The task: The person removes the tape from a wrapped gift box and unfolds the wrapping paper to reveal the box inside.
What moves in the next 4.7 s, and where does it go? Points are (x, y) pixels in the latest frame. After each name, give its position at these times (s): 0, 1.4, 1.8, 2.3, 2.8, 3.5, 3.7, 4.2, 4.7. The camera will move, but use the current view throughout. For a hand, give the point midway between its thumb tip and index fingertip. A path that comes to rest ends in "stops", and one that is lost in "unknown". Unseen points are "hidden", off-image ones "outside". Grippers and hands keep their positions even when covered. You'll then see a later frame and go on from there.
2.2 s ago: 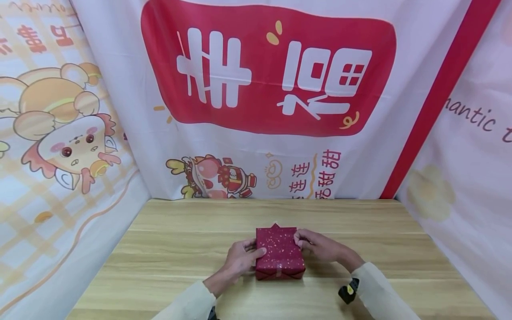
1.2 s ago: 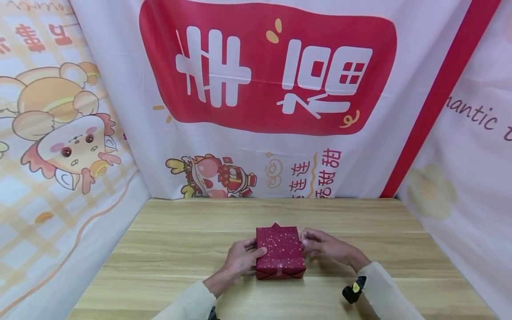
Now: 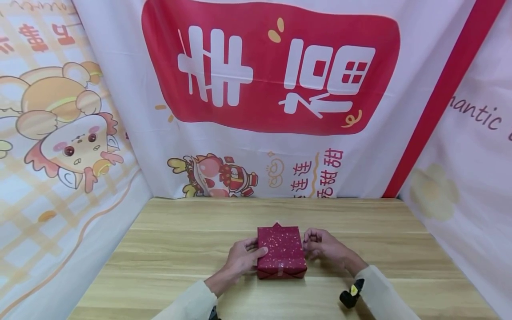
left hand: (259, 243) (258, 243) (257, 241) (256, 239) (254, 232) (259, 236) (260, 238) (260, 239) (260, 242)

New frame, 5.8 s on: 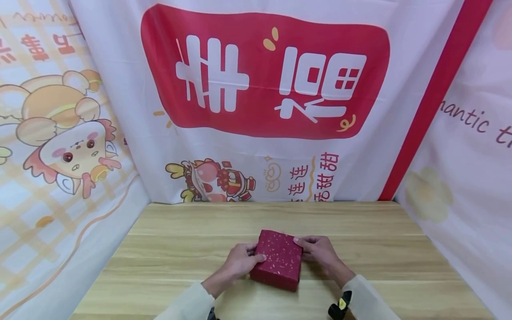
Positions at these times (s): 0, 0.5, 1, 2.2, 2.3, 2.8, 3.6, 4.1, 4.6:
right hand: (291, 239) (291, 236) (295, 234) (295, 249) (295, 249) (293, 247) (295, 248) (296, 248) (300, 248)

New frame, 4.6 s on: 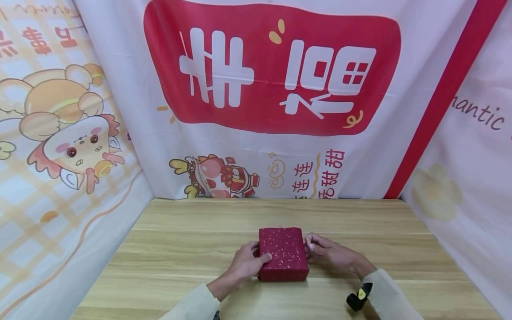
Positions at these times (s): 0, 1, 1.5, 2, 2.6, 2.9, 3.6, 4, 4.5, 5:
left hand: (262, 249) (261, 245) (261, 242) (261, 242) (261, 245) (261, 245) (254, 247) (256, 258) (256, 262) (257, 264)

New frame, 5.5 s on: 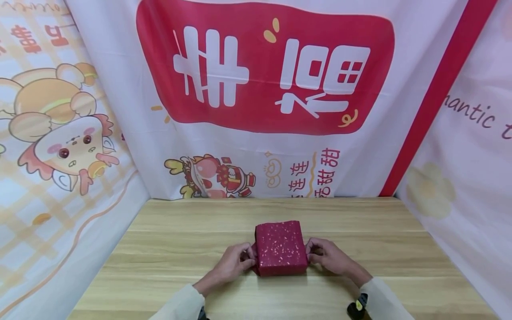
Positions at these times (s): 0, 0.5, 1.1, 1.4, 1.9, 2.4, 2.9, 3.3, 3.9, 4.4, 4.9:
dark red speckled wrapping paper: (281, 247) (281, 246) (282, 247) (282, 247) (282, 253) (282, 255) (282, 260) (282, 261) (282, 266) (282, 277) (280, 278)
left hand: (251, 261) (249, 260) (245, 264) (244, 265) (242, 267) (242, 270) (246, 265) (249, 270) (251, 285) (247, 282) (242, 277)
right hand: (303, 255) (306, 256) (313, 260) (314, 263) (318, 268) (310, 267) (302, 262) (300, 265) (304, 277) (307, 273) (300, 269)

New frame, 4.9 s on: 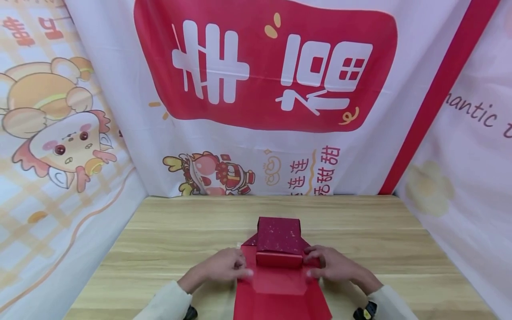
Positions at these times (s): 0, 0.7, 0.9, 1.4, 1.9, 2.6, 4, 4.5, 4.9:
left hand: (242, 275) (250, 274) (251, 272) (251, 272) (252, 247) (250, 241) (249, 233) (250, 233) (248, 228)
right hand: (300, 267) (300, 274) (298, 262) (299, 251) (302, 238) (309, 214) (299, 227) (301, 223) (305, 224)

